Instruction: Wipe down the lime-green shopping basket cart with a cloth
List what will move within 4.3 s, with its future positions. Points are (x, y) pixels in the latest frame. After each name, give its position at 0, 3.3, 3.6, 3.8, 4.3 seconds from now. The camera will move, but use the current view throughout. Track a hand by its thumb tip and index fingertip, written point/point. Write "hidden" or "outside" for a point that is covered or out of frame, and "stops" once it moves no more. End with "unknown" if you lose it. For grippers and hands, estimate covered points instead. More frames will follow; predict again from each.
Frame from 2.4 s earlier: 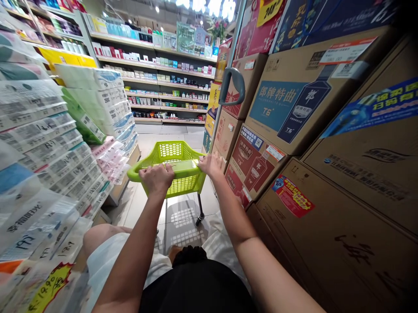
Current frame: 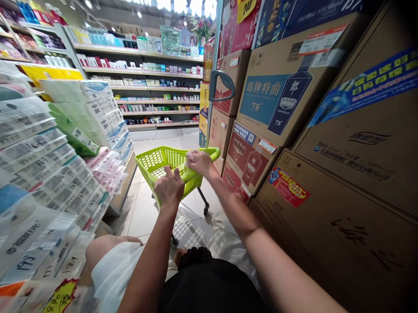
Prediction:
lime-green shopping basket cart: (171, 172) (163, 180) stops
small pink cloth: (191, 159) (208, 154) (213, 154) (217, 158) (211, 159)
left hand: (175, 168)/(169, 169) (190, 176)/(188, 173) (191, 177)/(187, 177) (194, 175)/(190, 176) (171, 177)/(172, 184)
right hand: (188, 160)/(190, 162) (209, 160)/(212, 149) (215, 160)/(216, 151) (213, 162)/(213, 155) (208, 163)/(206, 158)

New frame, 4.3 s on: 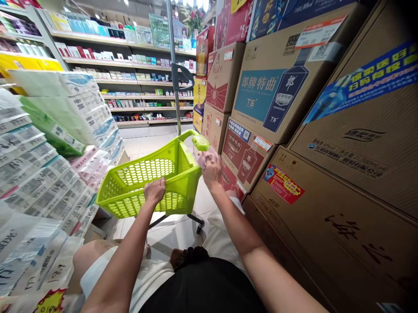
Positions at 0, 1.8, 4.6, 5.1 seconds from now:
small pink cloth: (205, 159) (182, 182) hidden (190, 175)
left hand: (164, 179)/(165, 186) (164, 183)/(160, 194) stops
right hand: (202, 164)/(199, 158) (182, 184)/(179, 177) unknown

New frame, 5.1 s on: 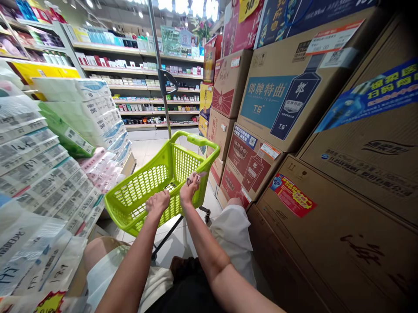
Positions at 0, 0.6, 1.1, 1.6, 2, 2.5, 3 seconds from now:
left hand: (166, 190)/(164, 199) (150, 202)/(145, 216) (156, 201)/(153, 215) (170, 206)/(169, 209) stops
right hand: (188, 185)/(194, 175) (183, 191)/(188, 180) (190, 189)/(192, 178) (190, 182)/(191, 180) (190, 189)/(191, 183) (183, 197)/(183, 183) (190, 188)/(181, 180)

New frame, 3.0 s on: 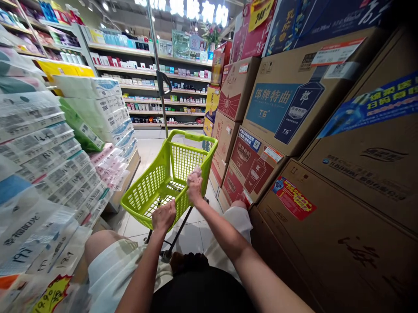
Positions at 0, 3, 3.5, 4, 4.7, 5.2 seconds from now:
lime-green shopping basket cart: (171, 183) (173, 180) (172, 181) (171, 179) (171, 174) (167, 172)
small pink cloth: (195, 176) hidden (194, 195) (192, 186) (190, 192) (188, 196)
left hand: (173, 201)/(174, 206) (162, 211)/(160, 197) (164, 210)/(162, 197) (166, 208)/(167, 196) (166, 203)/(168, 205) (164, 202)/(166, 208)

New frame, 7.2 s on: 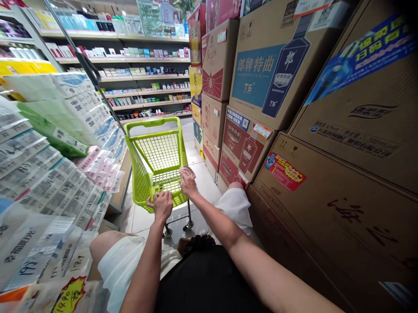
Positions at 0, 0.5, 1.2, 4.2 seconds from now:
small pink cloth: (187, 172) (191, 182) (198, 178) (202, 172)
left hand: (169, 194)/(172, 197) (165, 194)/(163, 199) (167, 191)/(167, 200) (177, 196)/(184, 191)
right hand: (182, 178)/(176, 171) (190, 187)/(191, 180) (194, 187)/(194, 178) (196, 183)/(199, 173)

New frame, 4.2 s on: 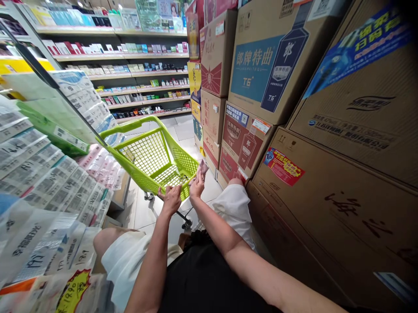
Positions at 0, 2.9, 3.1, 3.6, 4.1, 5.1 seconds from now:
lime-green shopping basket cart: (152, 163) (145, 170) (144, 172) (136, 176) (135, 175) (133, 173)
small pink cloth: (202, 170) (207, 169) (205, 181) (203, 182) (202, 175) (201, 171)
left hand: (177, 193)/(184, 188) (183, 184)/(181, 187) (184, 185)/(182, 187) (171, 184)/(168, 185) (172, 180)/(168, 184) (175, 176)/(170, 179)

